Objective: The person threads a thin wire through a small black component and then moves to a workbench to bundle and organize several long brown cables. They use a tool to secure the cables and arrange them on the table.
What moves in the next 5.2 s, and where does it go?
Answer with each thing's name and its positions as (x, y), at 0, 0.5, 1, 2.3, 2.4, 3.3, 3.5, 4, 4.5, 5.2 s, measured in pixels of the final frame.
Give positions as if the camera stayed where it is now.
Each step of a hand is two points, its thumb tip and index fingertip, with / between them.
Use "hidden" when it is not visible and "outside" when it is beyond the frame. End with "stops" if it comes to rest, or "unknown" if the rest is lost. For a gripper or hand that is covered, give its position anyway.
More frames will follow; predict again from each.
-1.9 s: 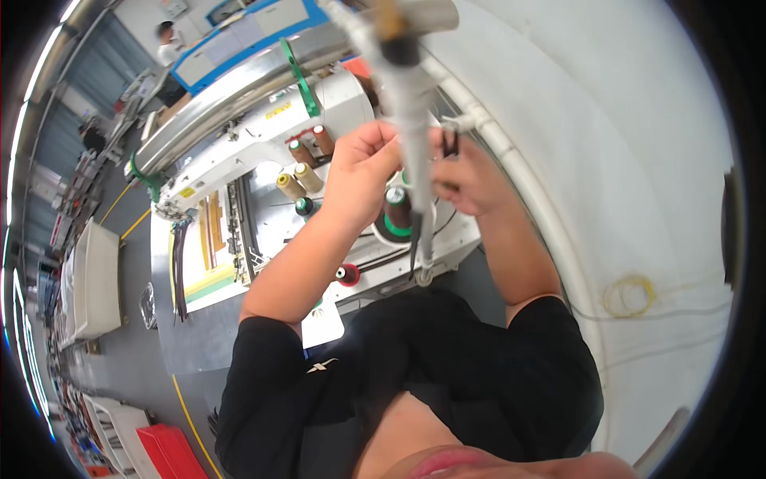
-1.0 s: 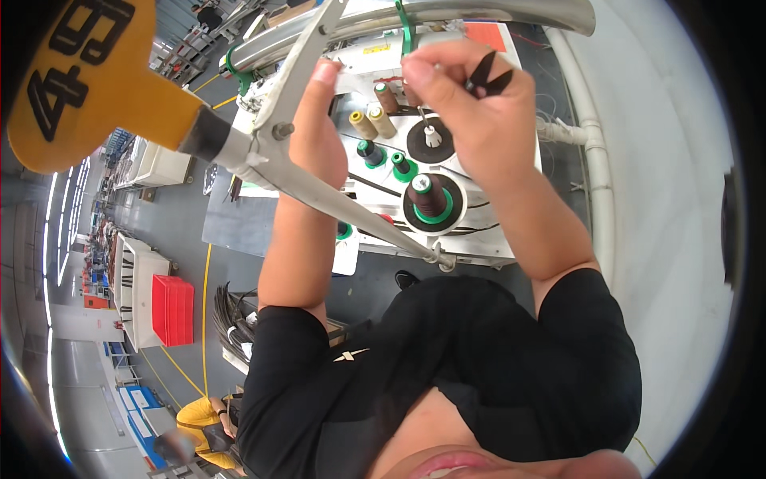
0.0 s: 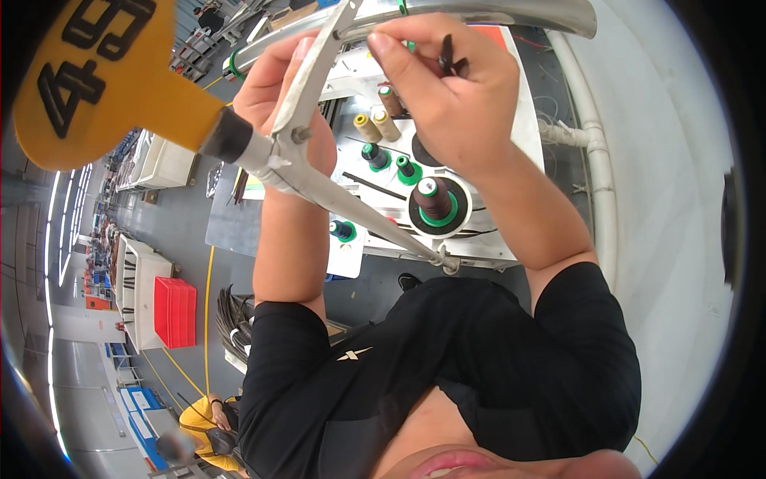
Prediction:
black thread snips: (451, 60) (453, 54) (428, 48) (447, 35) (465, 56) (345, 269) (358, 267) (344, 217) (345, 243) (355, 245)
thin brown thread: (351, 42) (356, 37) (344, 28) (369, 40) (314, 61) hidden hidden hidden (314, 237) (333, 244)
left hand: (298, 54)/(310, 34) (311, 49)/(320, 31) (322, 36)/(332, 33) (319, 41)/(333, 44) (288, 67)/(306, 71) (351, 120)/(361, 105) (363, 119)/(376, 113) (336, 188)/(335, 185) (292, 222)/(294, 221) (321, 238)/(323, 243)
right hand: (379, 49)/(383, 42) (386, 51)/(386, 36) (369, 33)/(358, 19) (398, 48)/(386, 20) (406, 58)/(393, 28) (339, 253)/(333, 248) (352, 253)/(349, 249) (327, 217)/(333, 214) (329, 250)/(335, 254) (337, 249)/(346, 252)

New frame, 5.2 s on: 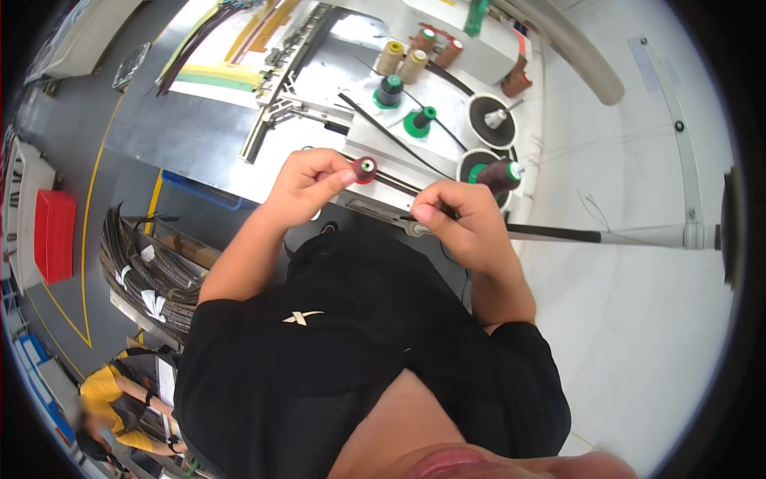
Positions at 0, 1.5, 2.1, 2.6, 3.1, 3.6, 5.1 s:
black thread snips: (449, 211) (468, 191) (469, 181) (418, 211) (450, 203) (490, 249) (450, 201)
thin brown thread: (385, 194) (404, 194) (417, 164) (393, 186) (411, 192) (395, 175) (407, 183)
left hand: (350, 177)/(346, 183) (379, 199)/(376, 204) (380, 170)/(387, 176) (385, 175)/(393, 178) (393, 198)/(395, 205) (386, 181)/(385, 184) (383, 195)/(394, 217)
right hand: (418, 209)/(421, 214) (433, 184)/(435, 187) (442, 154)/(448, 154) (390, 198)/(400, 189) (418, 182)/(426, 186) (449, 200)/(469, 179) (407, 184)/(406, 170)

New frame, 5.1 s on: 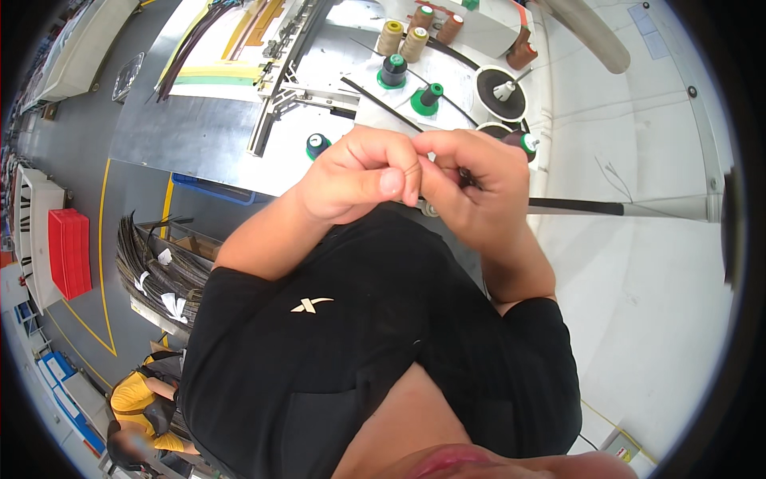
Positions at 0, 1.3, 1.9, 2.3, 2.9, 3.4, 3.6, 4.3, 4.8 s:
black thread snips: (466, 177) (496, 143) (521, 182) (526, 189) (489, 185) (465, 180) (490, 177) (480, 181) (469, 185)
thin brown thread: (419, 162) (433, 129) (427, 138) (456, 151) (426, 132) (411, 162) (419, 147) (410, 158) (411, 167)
left hand: (395, 176)/(408, 198) (416, 134)/(426, 123) (372, 111)/(373, 116) (367, 106)/(364, 90) (402, 148)/(439, 124) (381, 185)/(399, 198) (399, 176)/(406, 152) (392, 151)/(394, 152) (409, 183)/(406, 188)
right hand: (419, 162)/(417, 147) (450, 129)/(446, 128) (482, 165)/(490, 164) (485, 168)/(493, 167) (439, 151)/(444, 152) (417, 158)/(412, 140) (432, 146)/(433, 138) (430, 167)/(433, 158) (429, 159)/(426, 151)

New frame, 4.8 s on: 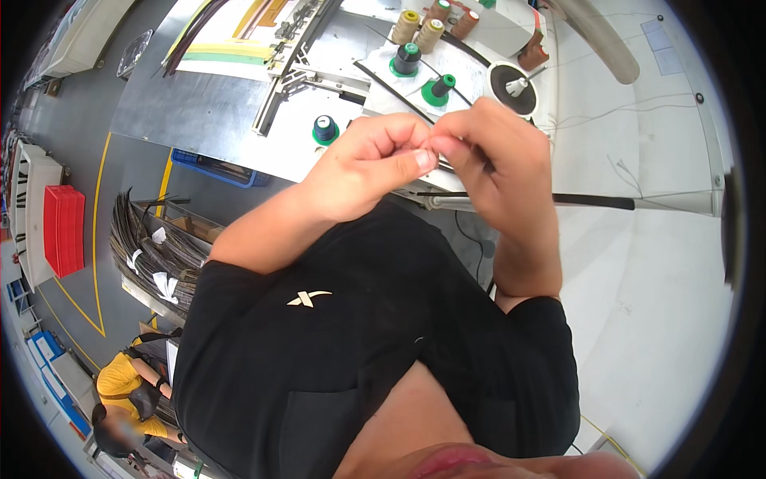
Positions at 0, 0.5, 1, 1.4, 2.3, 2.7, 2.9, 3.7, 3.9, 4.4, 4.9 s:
black thread snips: (487, 164) (478, 170) (469, 160) (477, 144) (503, 195) hidden hidden hidden hidden hidden (502, 256)
blue thread cone with green base: (324, 128) (324, 128) (324, 128) (324, 128) (324, 128) (324, 128) (326, 127) (529, 39) (557, 64) (529, 81) (523, 81)
thin brown thread: (430, 144) (425, 133) (423, 128) (433, 126) (443, 178) hidden hidden hidden hidden hidden hidden
thin blue thread: hidden hidden hidden hidden hidden hidden hidden (446, 100) (487, 124) (484, 159) (468, 205)
left hand: (426, 160)/(422, 165) (419, 143)/(420, 143) (418, 141)/(421, 136) (420, 135)/(424, 133) (412, 168)/(417, 150) (325, 132)/(320, 109) (329, 143)/(322, 116) (502, 55)/(508, 16) (539, 77)/(550, 46) (523, 87)/(536, 62) (445, 192)/(470, 166)
right hand: (448, 137)/(447, 127) (435, 141)/(437, 129) (433, 137)/(434, 123) (436, 126)/(438, 120) (467, 184)/(469, 184) (444, 195)/(448, 187) (440, 195)/(445, 186) (431, 175)/(415, 173) (436, 201)/(430, 196) (455, 225)/(455, 221) (480, 246)/(484, 239)

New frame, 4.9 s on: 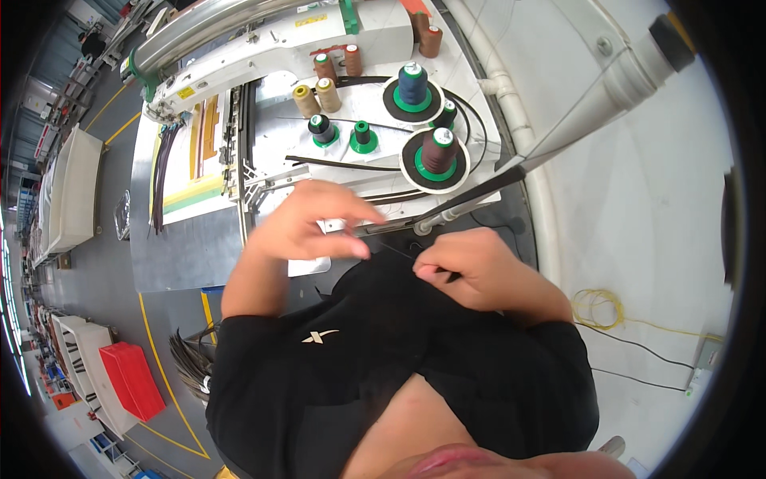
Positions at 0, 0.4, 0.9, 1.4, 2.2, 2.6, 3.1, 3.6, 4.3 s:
black thread snips: (454, 277) (615, 187) (538, 116) (448, 64) (510, 41) (451, 47) (459, 43) (557, 61) (525, 61)
thin blue thread: (397, 250) hidden hidden hidden hidden hidden (438, 38) (510, 50) (491, 44)
left hand: (364, 256)/(375, 221) (151, 128)/(158, 129) (116, 173)/(125, 169) (419, 41)/(405, 49) (274, 94)/(265, 124) (430, 47)/(424, 51) (434, 44)/(429, 38) (482, 33)/(472, 35) (471, 16)/(457, 14)
right hand: (428, 279)/(427, 271) (621, 166)/(609, 175) (586, 115)/(580, 119) (427, 70)/(410, 67) (491, 47)/(492, 54) (443, 68)/(439, 69) (443, 51)/(437, 57) (541, 59)/(535, 66) (511, 59)/(509, 60)

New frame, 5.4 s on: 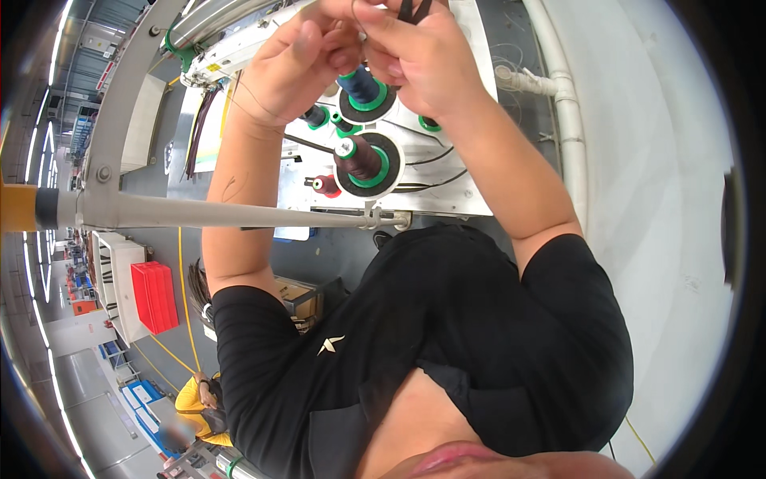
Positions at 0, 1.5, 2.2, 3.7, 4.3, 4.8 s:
black thread snips: (413, 12) (478, 43) hidden (422, 42) (428, 61) hidden
thin blue thread: (356, 17) (390, 46) (390, 45) (366, 55) (372, 73) (377, 84)
left hand: (293, 31)/(363, 16) (336, 36)/(328, 47) (377, 25)/(377, 8) (352, 71)/(358, 49) (356, 73)/(358, 76) (368, 87)/(370, 90)
right hand: (356, 3)/(347, 7) (436, 51)/(442, 59) (405, 39)/(415, 40) (371, 42)/(374, 49) (384, 74)/(387, 73) (400, 42)/(404, 33)

